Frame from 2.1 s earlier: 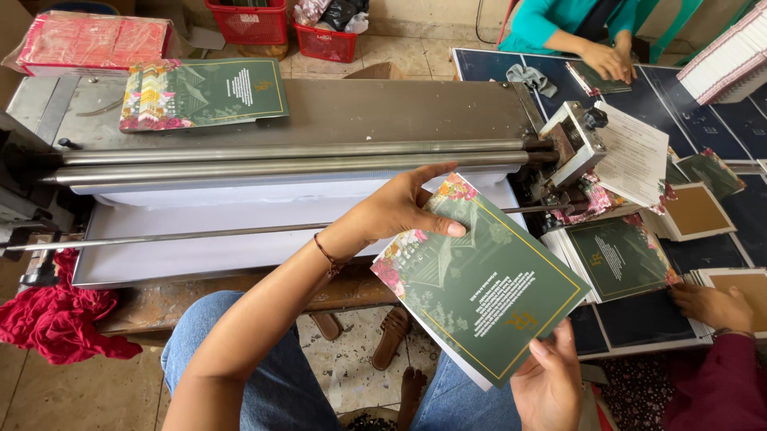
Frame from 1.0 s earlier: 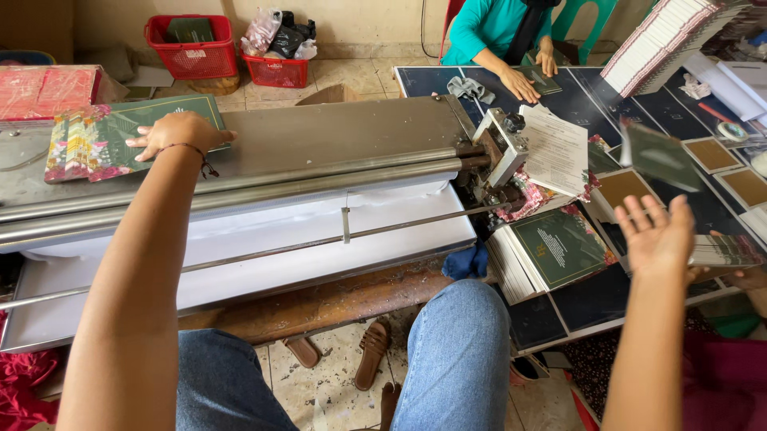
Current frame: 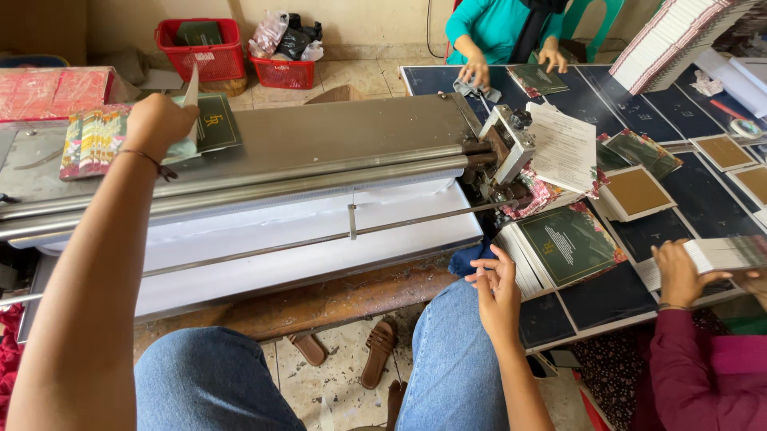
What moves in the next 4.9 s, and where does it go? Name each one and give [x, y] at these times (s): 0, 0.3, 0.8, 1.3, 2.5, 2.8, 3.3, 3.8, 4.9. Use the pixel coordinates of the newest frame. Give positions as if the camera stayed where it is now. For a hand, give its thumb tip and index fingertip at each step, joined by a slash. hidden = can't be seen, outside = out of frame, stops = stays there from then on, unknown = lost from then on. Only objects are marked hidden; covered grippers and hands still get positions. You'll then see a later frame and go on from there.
green floral printed sheet: [187, 114] [258, 136] [397, 149] [318, 123] [354, 230] [357, 238] [532, 241] [521, 272] [476, 307]
green floral printed sheet: hidden [172, 131] [172, 131] [172, 131] [169, 133] [164, 126] [282, 153] [340, 118] [345, 182]
left hand: [199, 116]/[180, 129] [270, 174]/[270, 168] [404, 177]/[409, 159] [355, 147]/[327, 147] [240, 133]/[189, 134] [218, 112]/[217, 117] [313, 200]/[317, 173] [348, 142]/[357, 135] [382, 235]/[377, 207]
right hand: [482, 277]/[491, 255] [491, 282]/[498, 256] [489, 285]/[495, 261] [489, 285]/[491, 264] [395, 260]/[371, 246] [413, 273]/[389, 254] [548, 311]/[563, 278] [548, 340]/[556, 302] [502, 346]/[504, 308]

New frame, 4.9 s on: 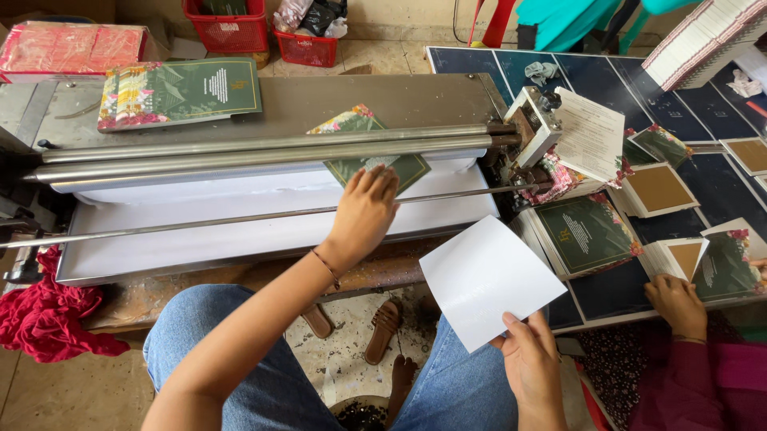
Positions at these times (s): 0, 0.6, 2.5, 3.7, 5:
green floral printed sheet: [491, 281] [453, 288] hidden hidden hidden
green floral printed sheet: [369, 153] [375, 201] [699, 153] hidden hidden
green floral printed sheet: [201, 90] [201, 90] [204, 90] [313, 131] [412, 129]
left hand: [401, 210]/[398, 182] [410, 250]/[407, 225] [282, 94]/[233, 83] [303, 180]/[314, 147] [400, 168]/[417, 138]
right hand: [511, 325]/[516, 289] [471, 318]/[468, 288] [678, 213]/[673, 212] [553, 260]/[515, 264] [527, 257]/[494, 258]

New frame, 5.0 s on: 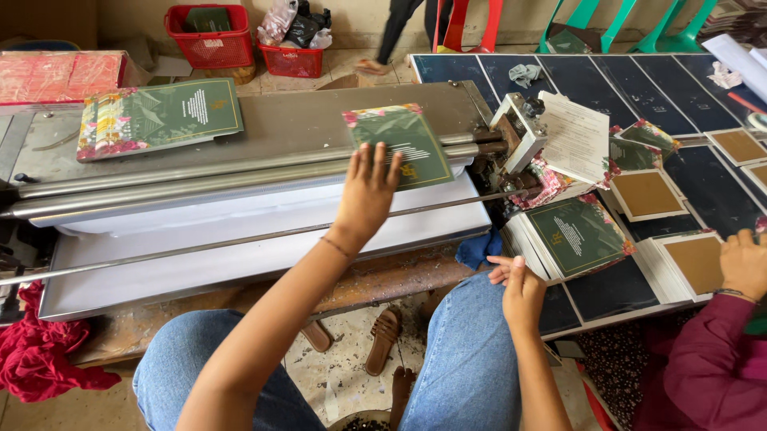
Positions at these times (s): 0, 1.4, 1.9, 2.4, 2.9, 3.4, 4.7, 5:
green floral printed sheet: [398, 145] [312, 152] [367, 103] [335, 109] [351, 137] [368, 188] [497, 280] [464, 304]
green floral printed sheet: [182, 113] [182, 113] [182, 113] [182, 113] [182, 113] [176, 113] [393, 141] [328, 103]
left hand: [389, 182]/[404, 152] [314, 194]/[320, 162] [369, 130]/[383, 92] [368, 124]/[334, 126] [364, 129]/[340, 128] [249, 117]/[182, 103] [403, 180]/[413, 153] [355, 130]/[351, 130]
right hand: [522, 264]/[489, 266] [525, 266]/[495, 271] [518, 263]/[490, 271] [518, 262]/[489, 271] [479, 258]/[471, 252] [387, 236]/[380, 207] [519, 337]/[529, 299] [499, 357]/[497, 328]

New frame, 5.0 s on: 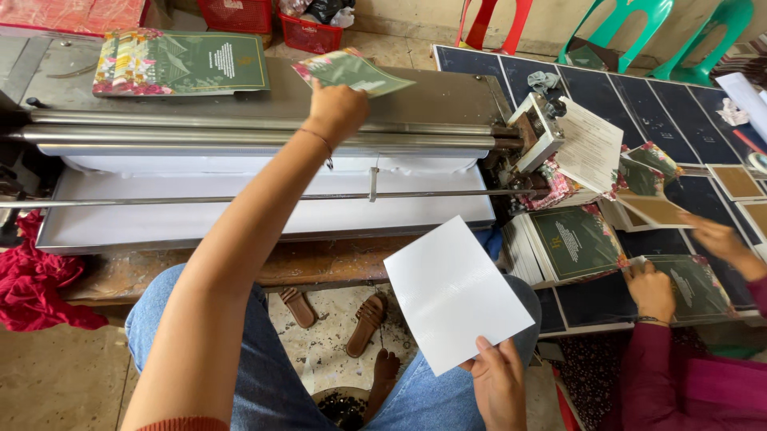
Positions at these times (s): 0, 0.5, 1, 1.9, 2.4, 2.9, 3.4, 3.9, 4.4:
green floral printed sheet: [458, 293] [451, 297] [434, 298] [451, 281] hidden hidden hidden hidden hidden
green floral printed sheet: [352, 74] [351, 106] [359, 151] [418, 260] [454, 273] [698, 146] hidden hidden hidden
left hand: [375, 106]/[370, 106] [374, 129]/[352, 97] [384, 200]/[387, 171] [424, 312]/[431, 280] [419, 348]/[431, 311] [354, 307]/[366, 282] [347, 309]/[357, 287] [285, 143]/[286, 151] [277, 60]/[238, 53]
right hand: [485, 348]/[486, 321] [474, 343]/[476, 312] [457, 334]/[460, 304] [456, 312]/[447, 277] [499, 329]/[521, 281] [736, 209]/[740, 173] [641, 204]/[630, 216] [563, 240]/[539, 263] [456, 253]/[437, 268]

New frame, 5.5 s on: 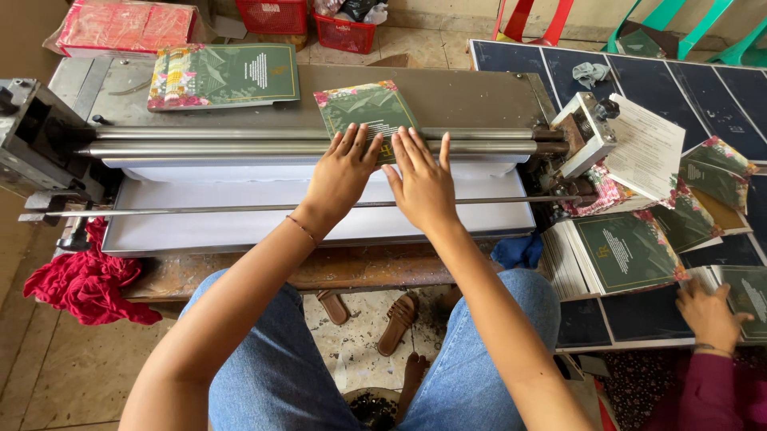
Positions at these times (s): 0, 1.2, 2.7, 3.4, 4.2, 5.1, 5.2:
green floral printed sheet: [367, 120] [422, 120] [392, 124] [466, 120] [488, 128] [411, 123] [442, 125]
left hand: [387, 163]/[391, 130] [440, 165]/[447, 113] [396, 151]/[411, 125] [473, 148]/[494, 123] [495, 155]/[515, 132] [417, 155]/[436, 129] [449, 153]/[469, 128]
right hand: [386, 170]/[395, 141] [440, 158]/[446, 137] [439, 181]/[447, 148] [537, 273]/[544, 247] [519, 269]/[524, 244] stops

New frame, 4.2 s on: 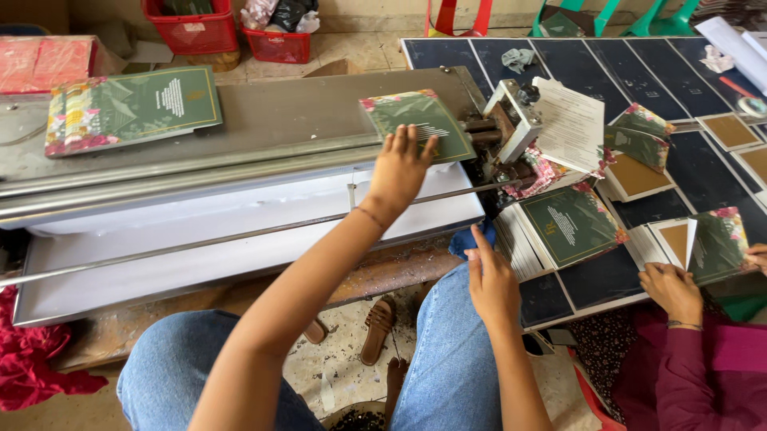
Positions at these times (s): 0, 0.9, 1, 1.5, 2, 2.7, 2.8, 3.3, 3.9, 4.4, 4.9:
green floral printed sheet: [417, 128] [340, 133] [371, 131] [359, 136] [363, 134] [320, 136] [305, 137] [341, 138] [393, 182] stops
left hand: [432, 153]/[446, 128] [356, 164]/[368, 136] [387, 158]/[401, 130] [375, 172]/[386, 141] [381, 161]/[393, 135] [336, 179]/[337, 130] [309, 167]/[316, 139] [342, 156]/[354, 133] [392, 223]/[402, 200] [394, 242]/[403, 215] [398, 243]/[408, 215]
right hand: [475, 260]/[475, 234] [483, 263]/[483, 238] [480, 262]/[479, 237] [478, 262]/[477, 238] [482, 262]/[482, 238] [483, 263]/[483, 238] [483, 263]/[483, 238] [481, 262]/[480, 239] [467, 251]/[475, 223] [400, 232]/[400, 204] [405, 232]/[405, 205]

